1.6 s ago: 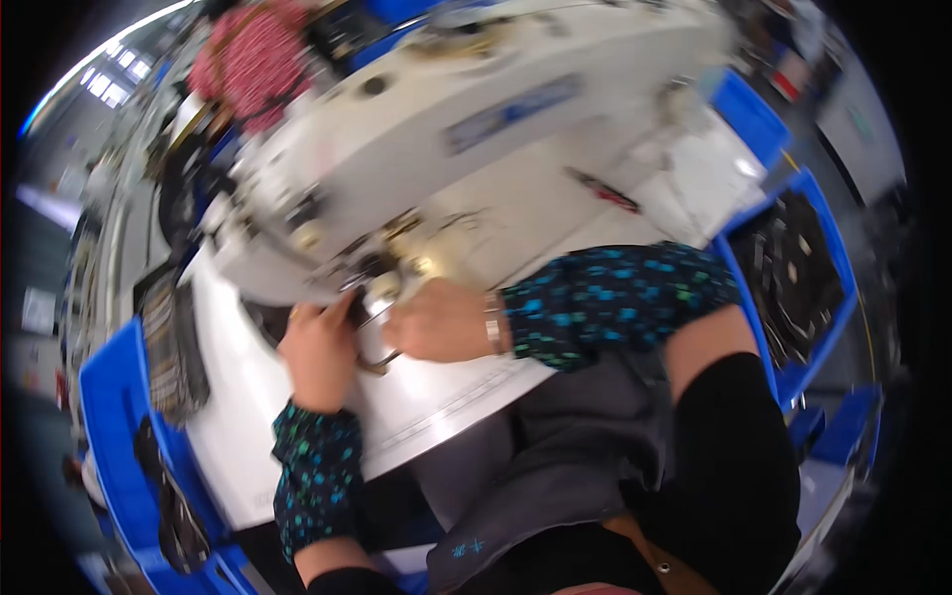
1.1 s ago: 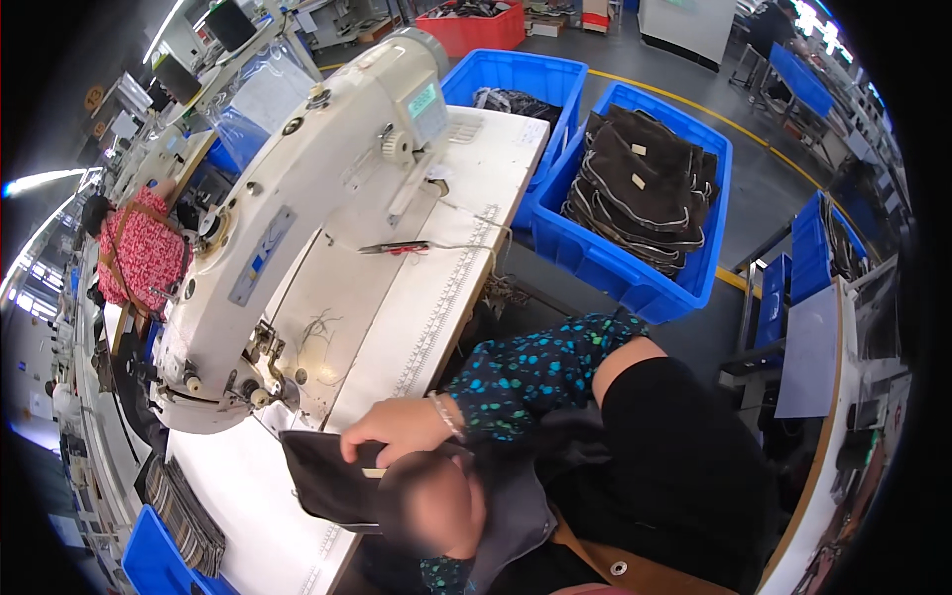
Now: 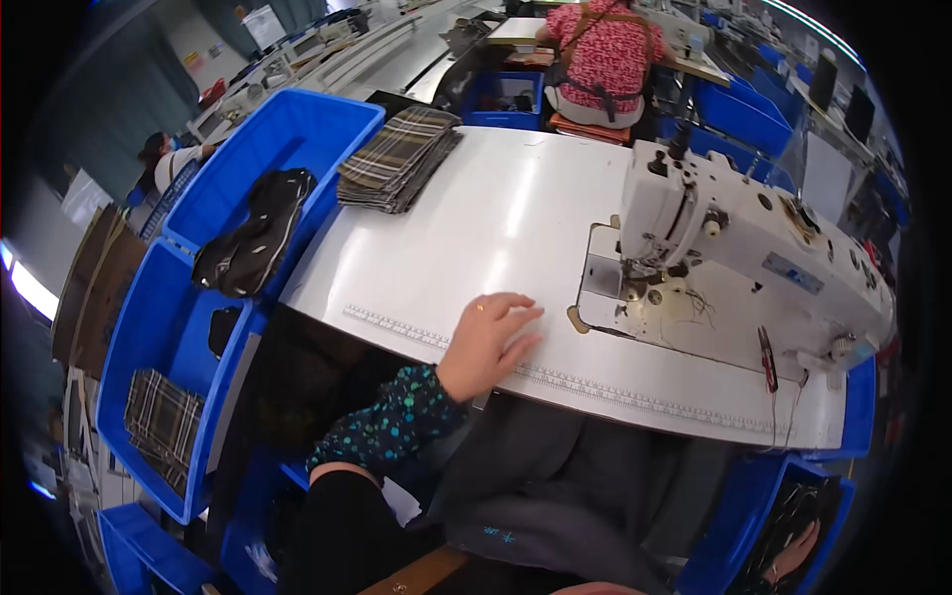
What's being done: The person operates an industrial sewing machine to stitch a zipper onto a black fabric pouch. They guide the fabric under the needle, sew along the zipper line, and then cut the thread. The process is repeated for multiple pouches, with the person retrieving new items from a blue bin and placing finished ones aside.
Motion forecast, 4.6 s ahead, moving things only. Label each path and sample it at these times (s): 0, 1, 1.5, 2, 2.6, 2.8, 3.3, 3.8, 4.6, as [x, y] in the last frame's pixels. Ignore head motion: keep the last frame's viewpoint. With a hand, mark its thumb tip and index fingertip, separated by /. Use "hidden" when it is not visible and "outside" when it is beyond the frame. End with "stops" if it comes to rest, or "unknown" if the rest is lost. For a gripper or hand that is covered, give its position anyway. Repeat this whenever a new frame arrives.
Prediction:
plaid fabric panel: [397, 149] [500, 288] [509, 316] [528, 303] stops
black zippered pouch piece with label: [256, 231] [256, 231] [256, 231] [242, 224] [505, 466] [502, 501] [518, 500] [511, 307] [546, 322]
left hand: [523, 335]/[530, 311] [542, 309]/[542, 311] [324, 240]/[300, 226] [259, 224]/[252, 223] [456, 426]/[456, 425] [520, 485]/[513, 495] [482, 519]/[486, 513] [363, 341]/[370, 319] [578, 299]/[573, 285]
right hand: [800, 520]/[807, 514] [623, 431]/[626, 411] [571, 360]/[584, 323] [585, 345]/[595, 308] [557, 476]/[562, 468] [524, 506]/[538, 488] [538, 524]/[543, 514] [614, 385]/[615, 374] [592, 372]/[592, 357]

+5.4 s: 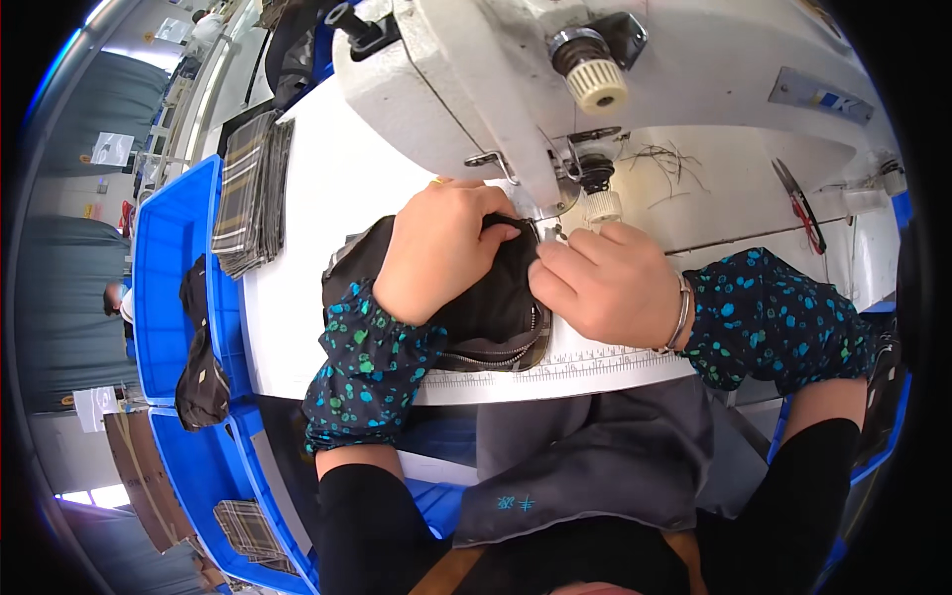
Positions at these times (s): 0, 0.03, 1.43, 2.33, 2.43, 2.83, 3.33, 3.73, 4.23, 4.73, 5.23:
plaid fabric panel: [524, 357] [524, 357] [506, 359] [506, 316] [501, 313] [379, 311] [387, 319] [389, 321] [391, 289] stops
black zippered pouch piece with label: [461, 305] [462, 305] [460, 305] [465, 263] [461, 261] [434, 239] [441, 244] [441, 244] [418, 218] stops
left hand: [506, 230]/[498, 220] [505, 230]/[496, 220] [516, 220]/[502, 214] [521, 175]/[508, 153] [511, 169]/[498, 150] [521, 305]/[530, 264] [537, 287]/[543, 265] [538, 286]/[551, 265] [536, 230]/[535, 216] [533, 255]/[537, 234] [538, 244]/[547, 226]
right hand: [563, 294]/[558, 278] [560, 292]/[555, 275] [568, 308]/[550, 279] [569, 259]/[558, 232] [563, 256]/[553, 230] [573, 280]/[570, 255] [580, 329]/[567, 293] [582, 326]/[570, 290] [578, 290]/[567, 254] [574, 298]/[561, 267] [576, 300]/[567, 270]

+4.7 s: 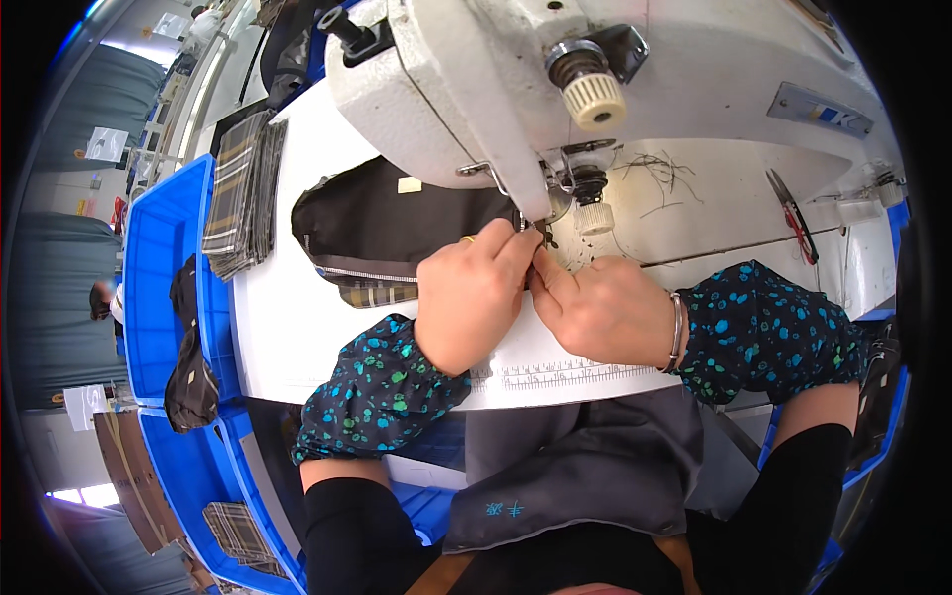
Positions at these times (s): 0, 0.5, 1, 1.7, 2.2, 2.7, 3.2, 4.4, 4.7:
plaid fabric panel: [378, 292] [378, 293] [376, 280] [372, 279] [371, 296] [413, 322] [455, 348] [513, 352] [519, 340]
black zippered pouch piece with label: [405, 223] [406, 224] [397, 211] [387, 213] [387, 229] [393, 244] [396, 245] [446, 344] [457, 340]
left hand: [523, 263]/[527, 242] [528, 252]/[537, 234] [522, 232]/[527, 218] [503, 246]/[524, 223] [514, 247]/[529, 220] [510, 238]/[526, 217] [489, 252]/[521, 224] [524, 270]/[530, 229] [516, 241]/[515, 219]
right hand: [563, 307]/[550, 275] [565, 308]/[557, 278] [561, 280]/[547, 250] [550, 288]/[541, 262] [554, 280]/[547, 260] [558, 265]/[546, 250] [553, 283]/[537, 267] [570, 287]/[558, 265] [561, 276]/[571, 270]

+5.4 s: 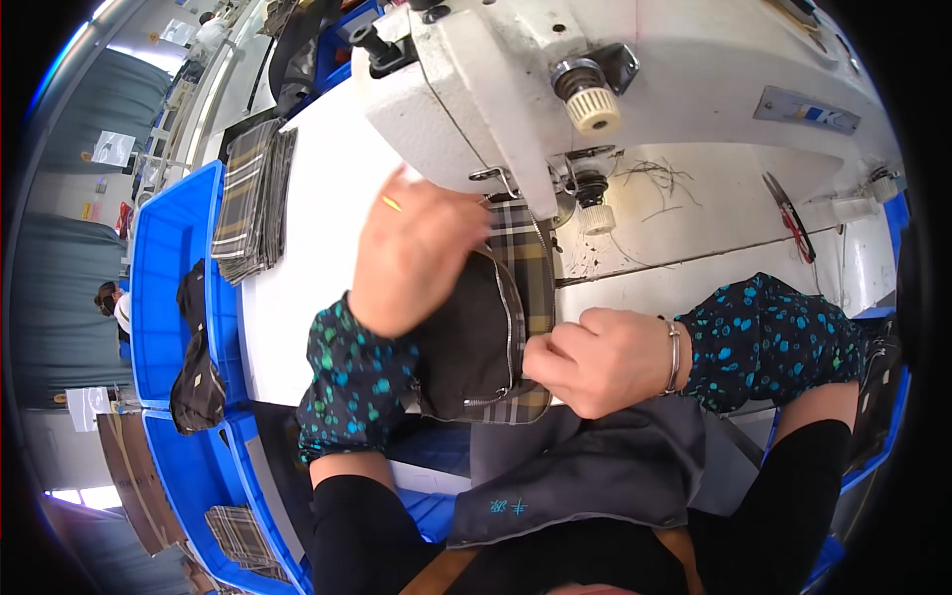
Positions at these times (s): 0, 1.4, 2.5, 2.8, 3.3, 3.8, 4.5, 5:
plaid fabric panel: [528, 290] [524, 349] [517, 293] [543, 266] [522, 277] [536, 280] [524, 227] [529, 227]
black zippered pouch piece with label: [464, 330] [433, 264] [420, 226] [437, 210] [452, 211] [443, 208] [427, 219] [441, 223]
left hand: [475, 229]/[474, 216] [527, 270]/[542, 229] [520, 234]/[530, 221] [524, 277]/[517, 257] [466, 278]/[462, 258] [488, 269]/[511, 245] [512, 282]/[522, 262] [518, 291]/[540, 267]
right hand: [566, 365]/[579, 355] [566, 327]/[573, 311] [555, 284]/[557, 266] [558, 261]/[548, 230] [564, 242]/[547, 234] [567, 258]/[573, 254] [569, 267]/[574, 262] [572, 330]/[559, 297]

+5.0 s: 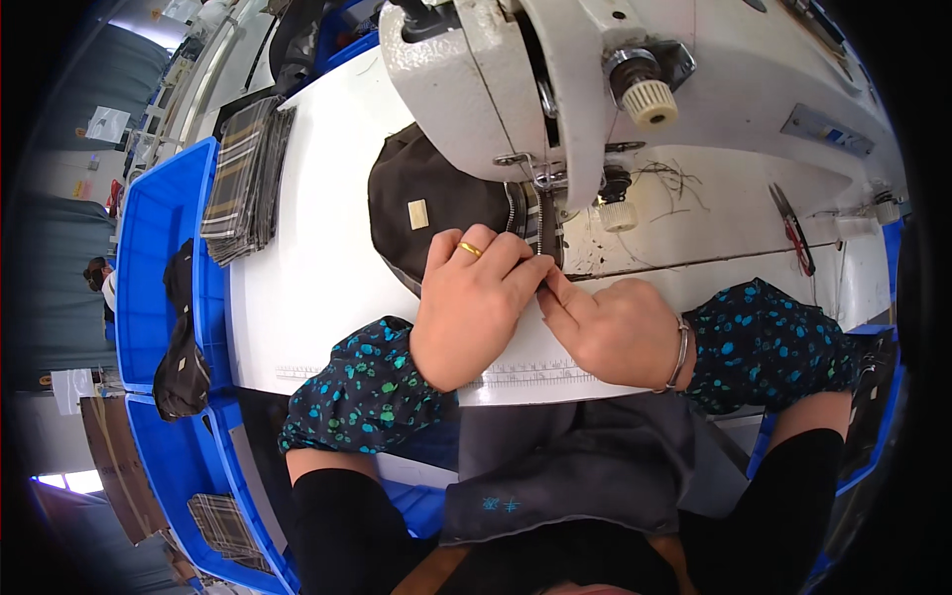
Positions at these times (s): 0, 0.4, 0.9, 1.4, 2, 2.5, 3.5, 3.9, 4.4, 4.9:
black zippered pouch piece with label: [440, 211] [443, 209] [433, 189] [431, 180] [428, 175] [427, 184] [418, 223] [422, 225] [416, 217] [414, 237]
left hand: [517, 285]/[542, 261] [524, 291]/[549, 262] [517, 260]/[543, 229] [508, 257]/[519, 220] [513, 246]/[539, 221] [511, 254]/[536, 218] [519, 264]/[536, 215] [522, 266]/[536, 214] [514, 262]/[524, 219] [519, 266]/[539, 238]
right hand: [571, 327]/[558, 293] [569, 327]/[562, 298] [565, 289]/[556, 262] [566, 275]/[556, 248] [568, 283]/[550, 252] [563, 277]/[556, 256] [562, 284]/[560, 267] [563, 279]/[563, 263] [555, 290]/[553, 264] [558, 306]/[550, 282]

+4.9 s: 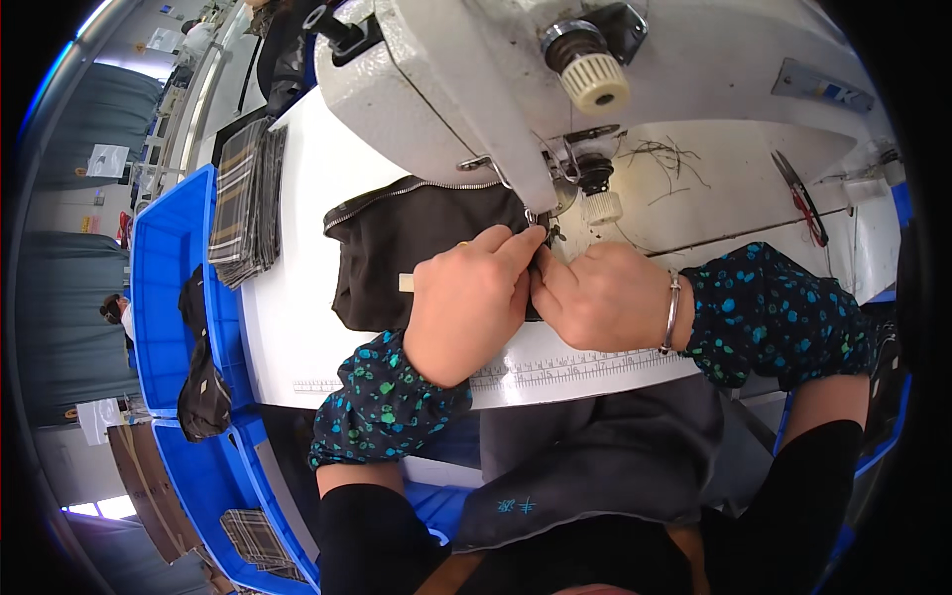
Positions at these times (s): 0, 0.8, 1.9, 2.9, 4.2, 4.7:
left hand: [517, 264]/[535, 233] [504, 270]/[536, 239] [523, 250]/[540, 211] [529, 270]/[537, 248] [524, 256]/[539, 223] [528, 266]/[539, 235]
right hand: [563, 300]/[552, 277] [569, 290]/[565, 261] [568, 276]/[568, 254] [578, 305]/[565, 271] [565, 297]/[549, 260] [573, 312]/[557, 271]

